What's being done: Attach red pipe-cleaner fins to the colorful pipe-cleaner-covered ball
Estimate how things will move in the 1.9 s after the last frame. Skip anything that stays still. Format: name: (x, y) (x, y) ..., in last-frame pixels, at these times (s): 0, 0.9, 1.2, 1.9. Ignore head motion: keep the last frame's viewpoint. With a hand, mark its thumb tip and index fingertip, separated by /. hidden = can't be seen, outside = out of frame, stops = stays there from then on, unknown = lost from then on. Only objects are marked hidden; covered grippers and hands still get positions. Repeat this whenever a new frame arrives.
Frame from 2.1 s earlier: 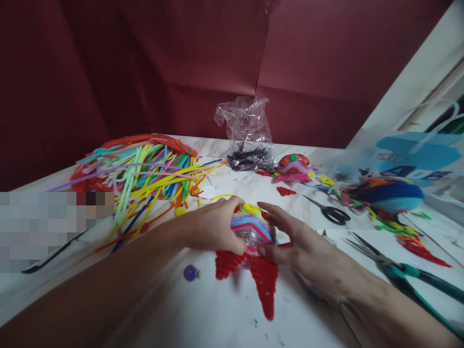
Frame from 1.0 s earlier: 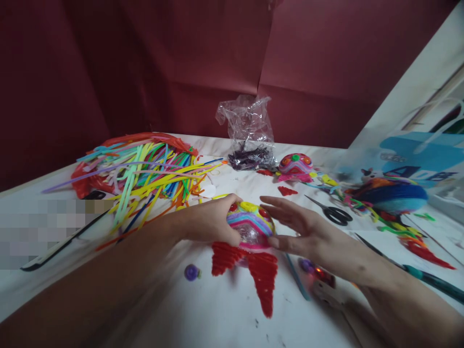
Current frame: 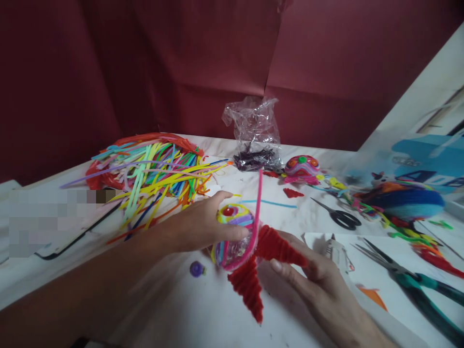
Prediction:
colorful pipe-cleaner ball with red fins: (236, 240) (227, 253) (228, 255) (235, 270)
left hand: (250, 232)/(233, 206) (243, 225)/(230, 222) (245, 228)/(235, 224) (256, 246)/(235, 231)
right hand: (263, 265)/(256, 237) (265, 250)/(265, 271) (263, 253)/(260, 268) (262, 247)/(271, 269)

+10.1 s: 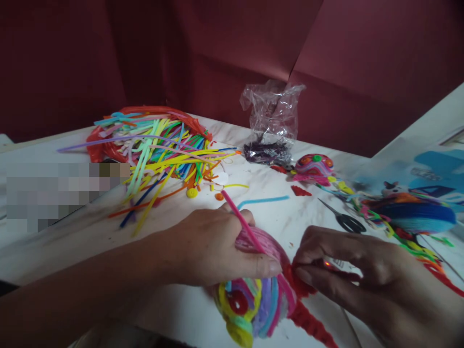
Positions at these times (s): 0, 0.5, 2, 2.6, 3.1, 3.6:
colorful pipe-cleaner ball with red fins: (254, 287) (255, 289) (254, 289) (252, 287) (249, 286) (245, 283)
left hand: (283, 268)/(264, 251) (283, 272)/(262, 254) (283, 270)/(257, 249) (275, 270)/(258, 248) (270, 263)/(258, 241) (261, 255)/(249, 239)
right hand: (299, 265)/(299, 282) (293, 267)/(296, 284) (296, 268)/(296, 291) (288, 268)/(284, 287) (290, 264)/(294, 297) (328, 246)/(350, 284)

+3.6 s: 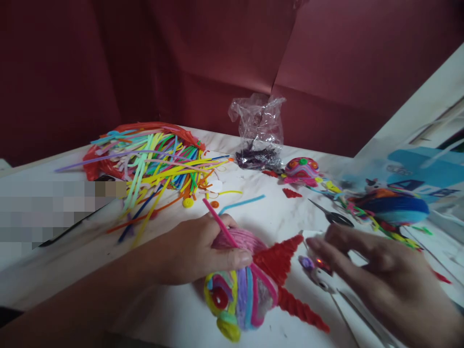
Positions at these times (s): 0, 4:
left hand: (252, 257)/(242, 243) (223, 237)/(227, 232)
right hand: (308, 242)/(331, 275) (270, 306)/(260, 253)

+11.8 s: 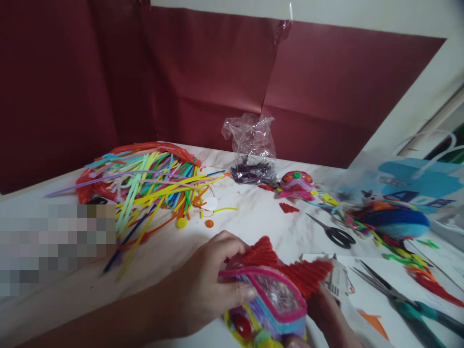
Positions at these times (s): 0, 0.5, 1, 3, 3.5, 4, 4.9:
colorful pipe-cleaner ball with red fins: (266, 304) (267, 306) (269, 309) (259, 309) (258, 305) (257, 300) (254, 327)
left hand: (252, 293)/(254, 274) (253, 290)/(256, 271) (252, 289)/(257, 273) (241, 317)/(238, 272) unknown

